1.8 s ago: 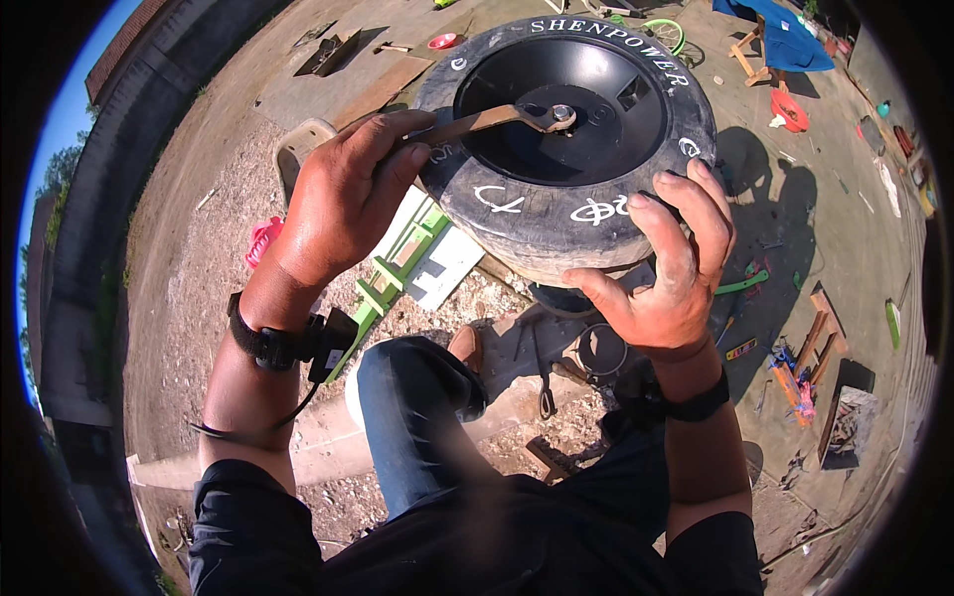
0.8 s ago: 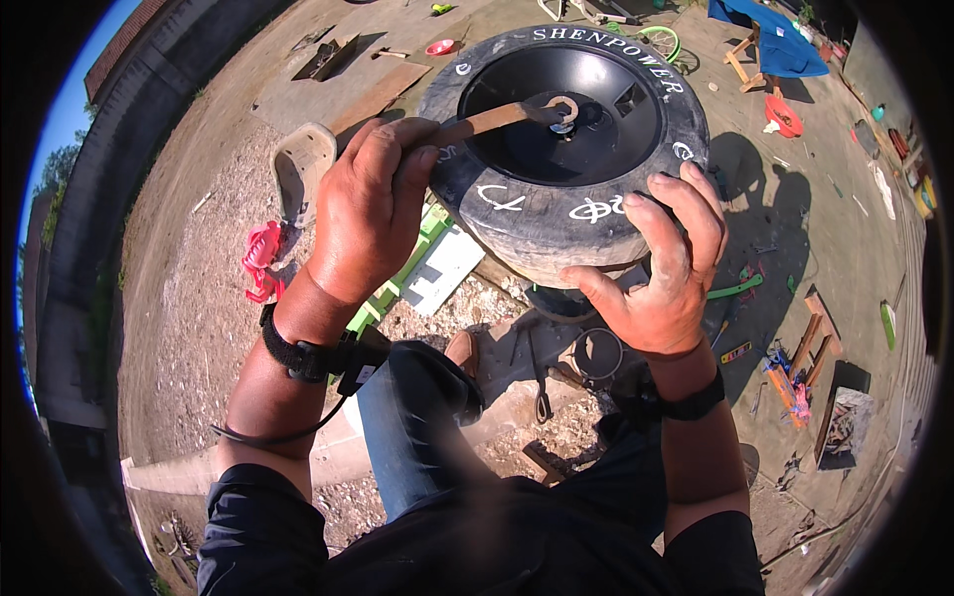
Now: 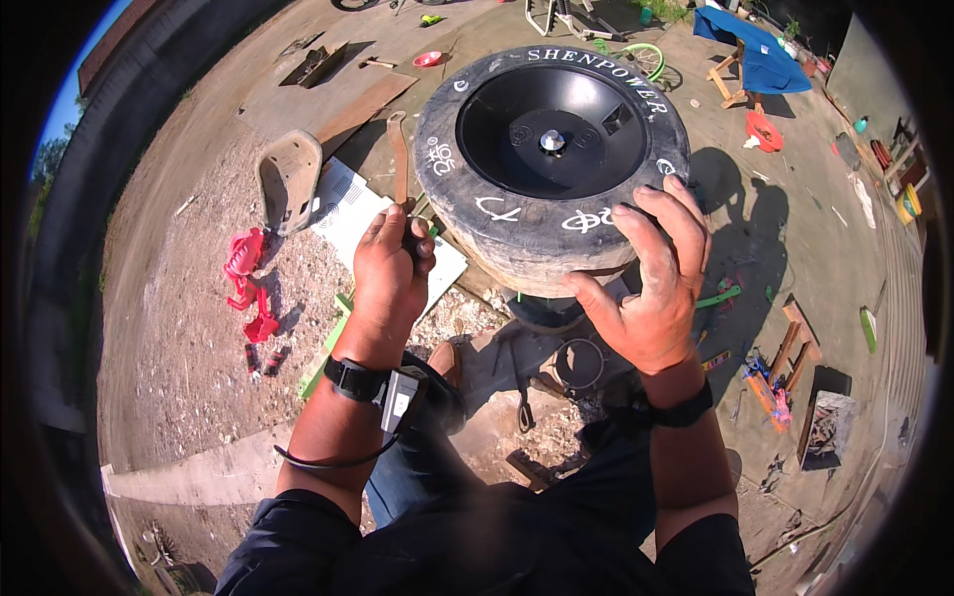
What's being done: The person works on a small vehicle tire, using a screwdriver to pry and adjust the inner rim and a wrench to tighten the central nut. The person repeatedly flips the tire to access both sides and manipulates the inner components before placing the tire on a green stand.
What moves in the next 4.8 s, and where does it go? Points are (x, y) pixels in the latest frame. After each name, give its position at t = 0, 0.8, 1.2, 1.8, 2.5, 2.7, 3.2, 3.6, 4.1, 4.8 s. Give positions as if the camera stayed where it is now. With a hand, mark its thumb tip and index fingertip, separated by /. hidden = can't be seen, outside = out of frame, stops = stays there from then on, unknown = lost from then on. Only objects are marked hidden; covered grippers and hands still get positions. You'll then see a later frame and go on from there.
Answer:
rusty offset ring wrench: (400, 167) (419, 256) (429, 255) (446, 251) stops
green axle with two black tires: (552, 167) (503, 165) (549, 178) (566, 176) (572, 175) (571, 175) (586, 173) (572, 171) (581, 178) (619, 254)
left hand: (390, 207)/(409, 208) (432, 264)/(434, 260) (478, 270)/(480, 260) (483, 283)/(485, 264) (484, 291)/(491, 272) (482, 290)/(490, 270) (483, 288)/(489, 274) (485, 286)/(494, 273) (483, 285)/(492, 273) (481, 292)/(489, 283)
right hand: (577, 272)/(628, 207) (636, 284)/(631, 265) (623, 291)/(620, 272) (615, 296)/(612, 270) (611, 306)/(619, 271) (622, 300)/(630, 265) (694, 246)/(745, 184) (578, 259)/(600, 147) (561, 272)/(572, 191) (739, 294)/(770, 231)

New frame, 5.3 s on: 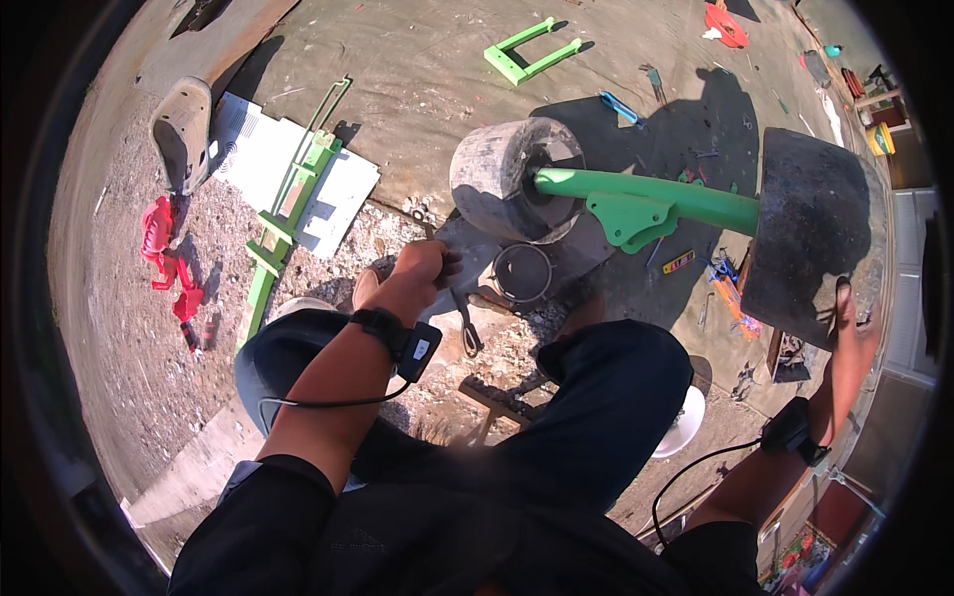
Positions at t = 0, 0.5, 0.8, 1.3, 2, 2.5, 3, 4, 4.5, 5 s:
green axle with two black tires: (644, 198) (658, 261) (656, 257) (482, 74) (586, 68) (558, 45) (540, 107) stops
left hand: (440, 246)/(447, 250) (455, 195)/(440, 199) (487, 133)/(488, 153) unknown
right hand: (843, 283)/(855, 273) (826, 361)/(820, 357) (825, 342)/(815, 337) (703, 192)/(682, 185) (619, 159)/(602, 163) (802, 121)/(803, 61) (740, 119)/(791, 84) (484, 330)/(481, 305) (489, 325)/(486, 310) (493, 318)/(495, 313)

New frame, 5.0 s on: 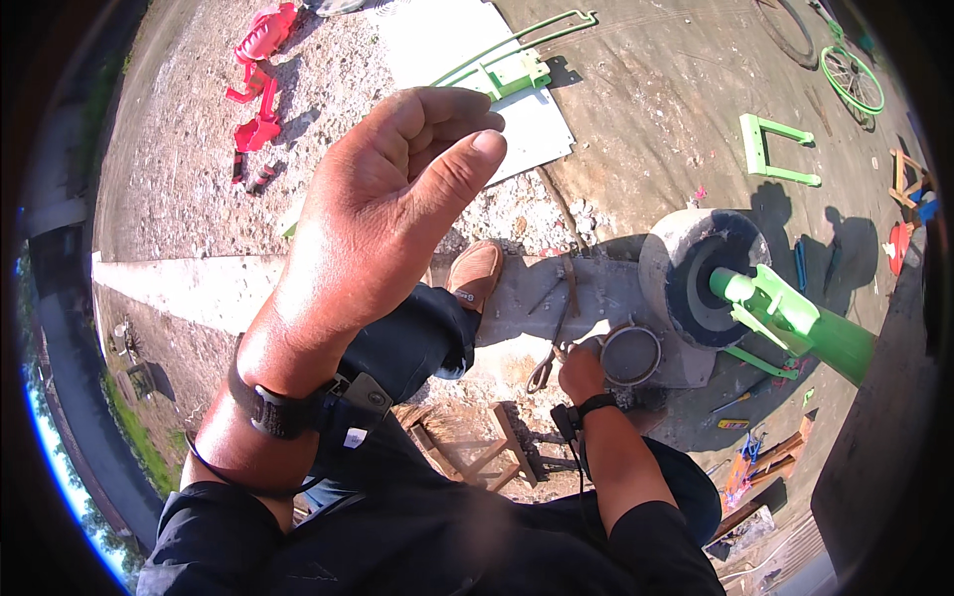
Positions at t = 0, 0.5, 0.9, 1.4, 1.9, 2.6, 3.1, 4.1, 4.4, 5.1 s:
green axle with two black tires: (797, 320) (797, 320) (797, 320) (861, 281) (857, 249) (856, 265) (863, 261) (862, 268) stops
long wooden-handled screwdriver: (574, 349) (549, 318) (518, 467) hidden hidden hidden hidden hidden hidden hidden
left hand: (481, 99)/(478, 91) (578, 296)/(540, 274) (528, 479)/(553, 422) unknown
right hand: (568, 358)/(571, 353) (551, 336)/(559, 316) (528, 480)/(540, 463) unknown

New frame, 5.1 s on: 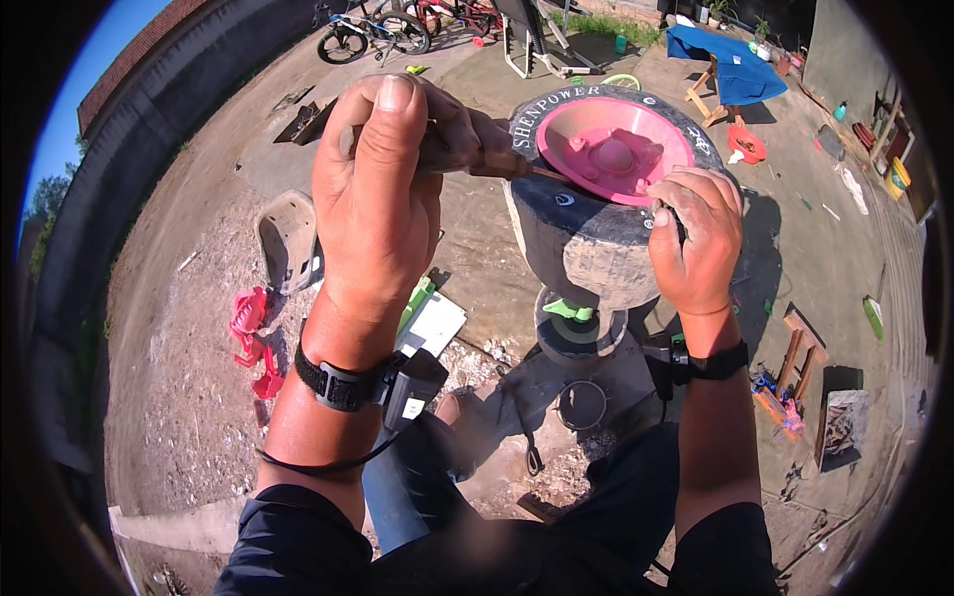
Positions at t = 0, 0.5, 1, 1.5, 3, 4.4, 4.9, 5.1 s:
green axle with two black tires: (599, 223) (603, 233) (611, 241) (610, 243) (611, 244) (618, 219) stops
pink plastic hubcap: (614, 149) (615, 146) (630, 150) (632, 153) (623, 145) (820, 572) hidden hidden
long wooden-handled screwdriver: (499, 164) (510, 173) (525, 225) (522, 236) (529, 225) (484, 346) (469, 321) (459, 303)
left hand: (395, 81)/(451, 110) (479, 171)/(483, 150) (469, 248)/(494, 197) (475, 268)/(484, 222) (488, 225)/(514, 194) (491, 395)/(474, 387) (486, 371)/(471, 367) (480, 348)/(465, 348)
right hand: (663, 213)/(663, 191) (662, 208)/(667, 191) (669, 203)/(671, 182) (668, 203)/(671, 178) (650, 190)/(657, 167) (671, 164)/(671, 153) (672, 176)/(671, 162) (677, 184)/(675, 169)

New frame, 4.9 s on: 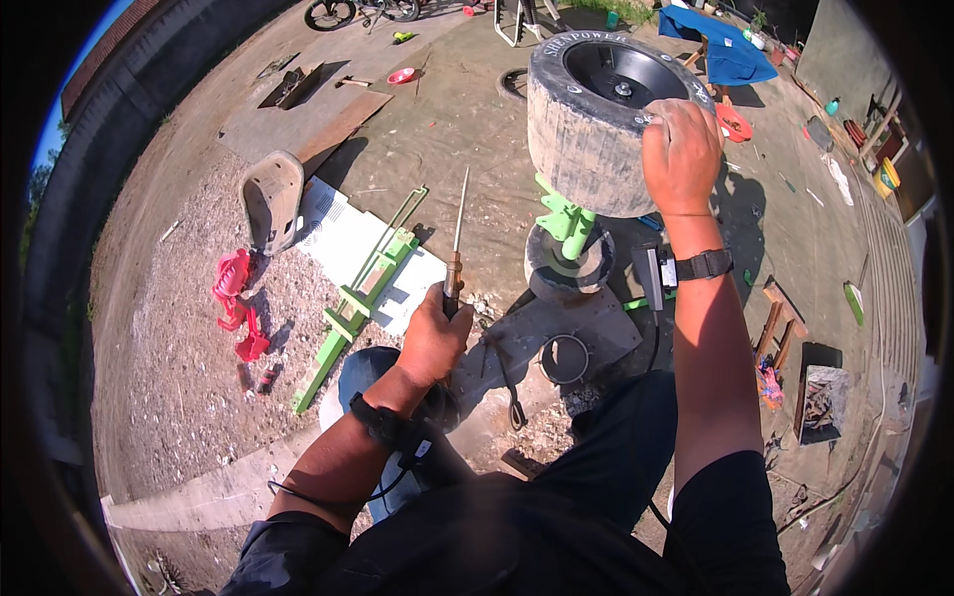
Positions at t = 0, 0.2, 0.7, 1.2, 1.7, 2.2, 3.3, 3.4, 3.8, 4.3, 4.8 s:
green axle with two black tires: (596, 164) (603, 162) (600, 164) (603, 172) (606, 173) (607, 175) (574, 211) (575, 209) (570, 200) (515, 117) (569, 173)
long wooden-handled screwdriver: (455, 256) (445, 237) (452, 254) (485, 313) (489, 349) (483, 359) (481, 343) (481, 343) (481, 343) hidden hidden
left hand: (470, 309)/(454, 307) (465, 286)/(450, 287) (456, 292)/(441, 286) (471, 330)/(460, 313) (479, 357)/(473, 344) (486, 379)/(480, 370) (463, 242)/(448, 227) (462, 244)/(448, 229) (441, 268)/(431, 257) (496, 336)/(491, 332) (582, 374)/(571, 366)
right hand: (654, 123)/(653, 110) (659, 129)/(657, 115) (661, 168)/(658, 145) (669, 190)/(660, 163) (671, 195)/(665, 170) (674, 196)/(668, 172) (660, 124)/(657, 121) (659, 122)/(656, 118) (639, 103)/(639, 88) (636, 119)/(655, 106) (725, 323)/(726, 327)

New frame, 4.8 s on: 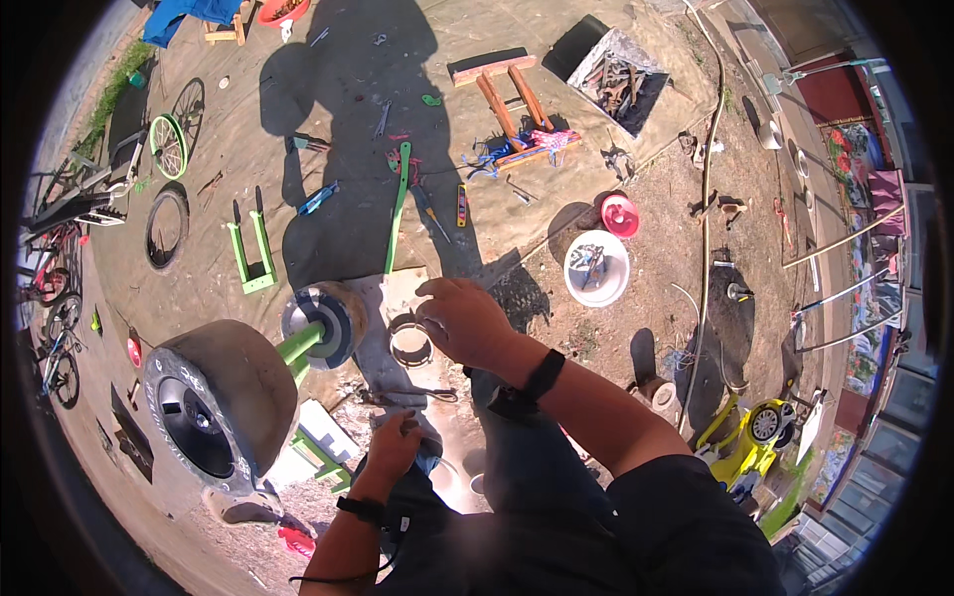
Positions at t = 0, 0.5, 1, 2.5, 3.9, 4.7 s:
left hand: (420, 428)/(412, 418) (460, 332)/(442, 311) (483, 212)/(464, 198) (539, 73)/(522, 77) (582, 84)/(559, 89) (613, 63)/(590, 67)
right hand: (428, 329)/(434, 321) (621, 351)/(618, 350) (648, 322)/(638, 327) (668, 188)/(658, 200) (671, 161)/(661, 172) (675, 152)/(665, 161)

